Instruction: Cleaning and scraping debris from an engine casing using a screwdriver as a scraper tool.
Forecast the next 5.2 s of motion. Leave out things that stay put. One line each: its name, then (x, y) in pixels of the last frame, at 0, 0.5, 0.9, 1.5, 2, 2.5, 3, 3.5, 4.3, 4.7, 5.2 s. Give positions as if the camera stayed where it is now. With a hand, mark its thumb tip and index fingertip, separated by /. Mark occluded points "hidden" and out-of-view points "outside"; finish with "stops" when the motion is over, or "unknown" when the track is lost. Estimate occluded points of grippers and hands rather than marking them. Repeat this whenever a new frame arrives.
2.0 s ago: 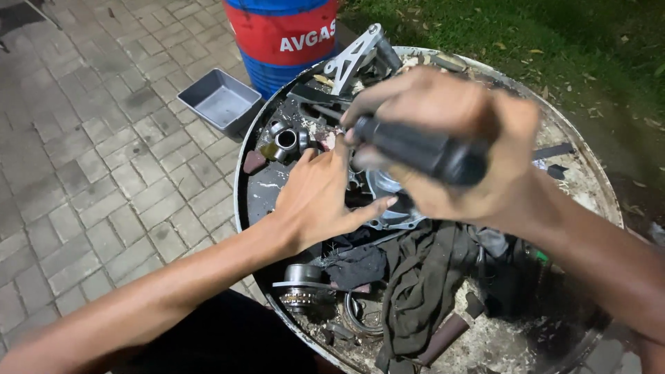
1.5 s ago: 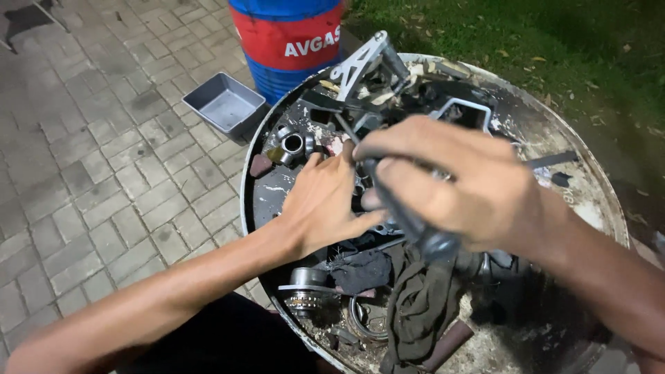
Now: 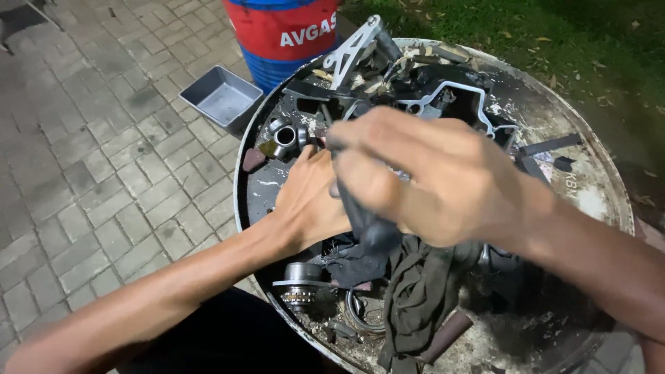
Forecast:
black-handled screwdriver: (348, 187) (360, 200) (374, 165) (383, 201) (373, 187) (588, 123) (493, 91) (507, 87) (517, 98) (526, 108) (532, 111)
grey and black engine casing: (416, 130) (417, 139) (418, 143) (411, 153) (410, 154) (408, 154) (412, 149) (415, 149) (418, 151) (425, 156) (427, 156)
left hand: (381, 197)/(348, 194) (369, 201)/(355, 188) (382, 201)/(359, 169) (389, 204)/(355, 162) (390, 202)/(350, 140) (394, 205)/(349, 136) (394, 204)/(350, 149) (395, 207)/(351, 166) (394, 214)/(358, 157) (397, 223)/(359, 163) (396, 220)/(353, 176)
right hand: (345, 175)/(355, 167) (348, 216)/(360, 187) (364, 192)/(377, 194) (361, 217)/(385, 187) (387, 217)/(376, 182) (548, 150)/(544, 114) (461, 112)/(491, 76) (469, 111)/(493, 68) (470, 126)/(484, 63) (484, 137)/(494, 73) (483, 142)/(499, 74)

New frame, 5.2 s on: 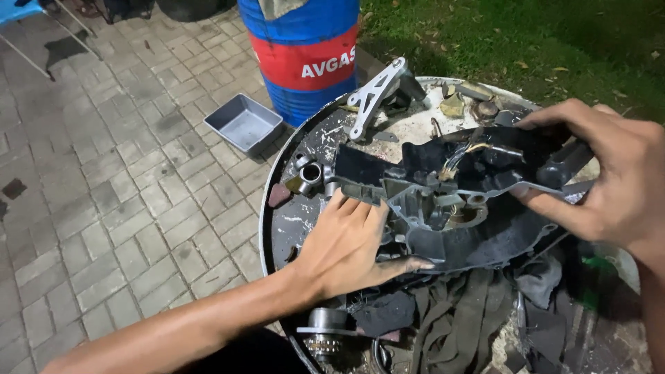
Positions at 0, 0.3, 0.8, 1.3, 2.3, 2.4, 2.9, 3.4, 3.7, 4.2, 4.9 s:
black-handled screwdriver: (566, 162) (565, 158) (545, 146) (547, 145) (596, 145) (615, 210) (609, 347) outside outside outside outside
grey and black engine casing: (455, 203) (454, 202) (444, 197) (447, 217) (452, 221) (449, 224) (447, 241) (445, 245) (448, 245) (444, 251) (441, 243)
left hand: (424, 269)/(377, 218) (425, 270)/(383, 209) (417, 240)/(366, 185) (380, 220)/(382, 169) (367, 217)/(381, 169) (367, 216)/(381, 170) (352, 216)/(370, 172) (337, 197)/(363, 169) (338, 204)/(364, 170) (339, 215)/(364, 178) (341, 220)/(362, 175)
right hand: (514, 190)/(529, 123) (523, 184)/(530, 125) (524, 171)/(515, 123) (545, 186)/(507, 126) (580, 159)/(592, 116) (594, 227)/(615, 166) outside/(656, 337) outside outside outside outside

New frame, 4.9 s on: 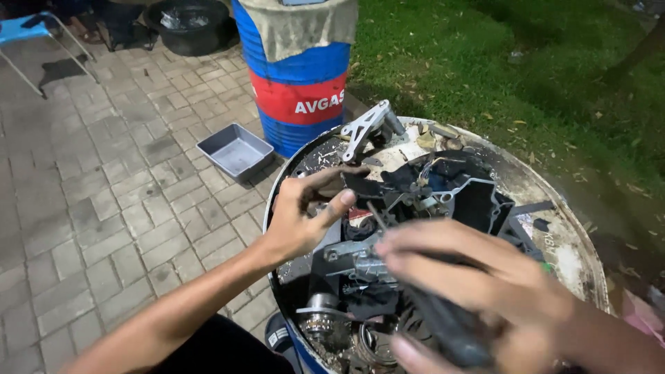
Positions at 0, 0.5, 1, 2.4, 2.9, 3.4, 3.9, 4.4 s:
black-handled screwdriver: (416, 286) (406, 290) (392, 288) (399, 304) (390, 294) (379, 283) (404, 272) (476, 238)
left hand: (353, 192)/(365, 169) (348, 185)/(365, 167) (347, 182)/(363, 171) (351, 193)/(366, 173) (349, 193)/(365, 173) (346, 183)/(363, 171) (344, 182)/(361, 167) (338, 171)/(355, 161)
right hand: (397, 351)/(392, 267) (370, 326)/(382, 261) (410, 327)/(382, 274) (393, 350)/(382, 290) (392, 373)/(385, 297) (387, 332)/(381, 305) (409, 335)/(400, 283) (515, 300)/(504, 240)

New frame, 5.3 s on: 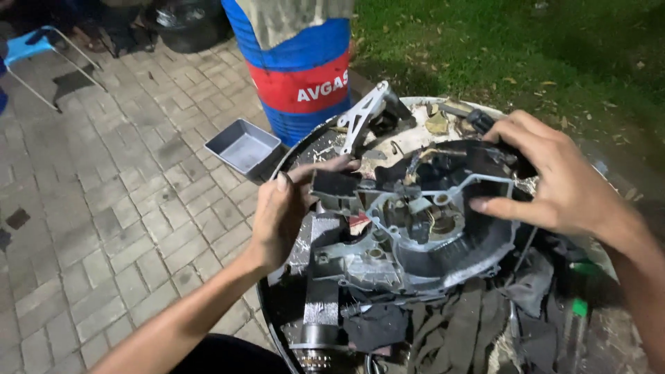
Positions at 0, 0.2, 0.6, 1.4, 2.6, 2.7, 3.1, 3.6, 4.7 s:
black-handled screwdriver: (490, 127) (490, 127) (499, 125) (505, 127) (516, 132) (515, 127) (504, 125) stops
grey and black engine casing: (418, 220) (419, 221) (426, 222) (424, 224) (430, 228) (426, 226) (423, 220) (422, 216) (426, 214)
left hand: (289, 180)/(341, 158) (268, 160)/(329, 152) (288, 163)/(303, 167) (320, 229)/(337, 171) (330, 239)/(335, 174) (335, 223)/(333, 164) (336, 203)/(334, 155) (329, 220)/(326, 158) (339, 236)/(339, 205)
right hand: (480, 207)/(481, 147) (482, 210)/(484, 147) (491, 224)/(496, 149) (501, 228)/(509, 159) (510, 231)/(523, 160) (507, 219)/(517, 150) (498, 201)/(501, 144) (495, 206)/(495, 142) (502, 201)/(497, 140)

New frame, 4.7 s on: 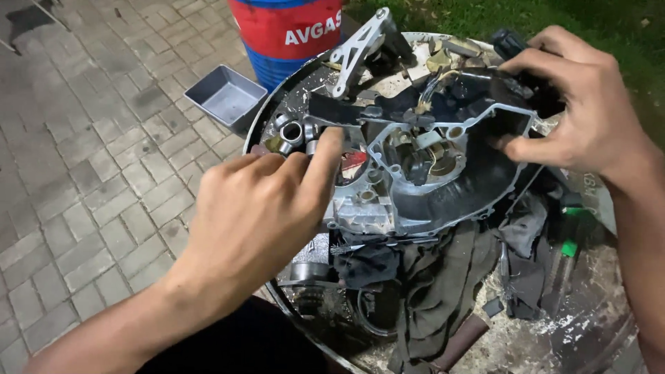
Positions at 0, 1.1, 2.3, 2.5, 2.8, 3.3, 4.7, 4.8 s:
black-handled screwdriver: (515, 52) (485, 3) (504, 100) (494, 185) (499, 251) (454, 191) (380, 164) (381, 159)
grey and black engine casing: (421, 156) (384, 83) (378, 98) (380, 106) (369, 108) (368, 103) stops
left hand: (329, 169)/(330, 135) (310, 83)/(301, 24) (323, 60)/(319, 43) (316, 62)/(309, 51) (294, 66)/(291, 48) (289, 84)/(279, 73) (271, 96)/(274, 69) (274, 97)/(275, 68)
right hand: (504, 141)/(506, 72) (458, 53)/(460, 7) (482, 108)/(490, 88) (458, 214)/(485, 159) (506, 301)/(546, 276) (483, 253)/(520, 214) (391, 186)/(403, 174) (397, 189)/(404, 176)

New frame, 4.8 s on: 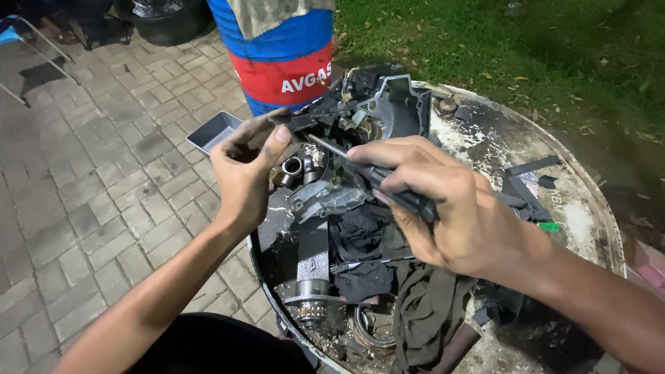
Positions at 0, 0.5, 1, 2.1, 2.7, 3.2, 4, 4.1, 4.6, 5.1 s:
black-handled screwdriver: (374, 175) (379, 167) (402, 150) (401, 147) (443, 127) (427, 141) (373, 200) (362, 205) (359, 210) (345, 215)
right hand: (389, 199)/(393, 186) (397, 195)/(395, 196) (423, 172)/(420, 165) (422, 171)/(432, 161) (443, 140)/(433, 116) (440, 176)/(446, 149) (381, 216)/(388, 207) (377, 223)/(393, 243) (352, 229)/(372, 225) (343, 232)/(372, 254)

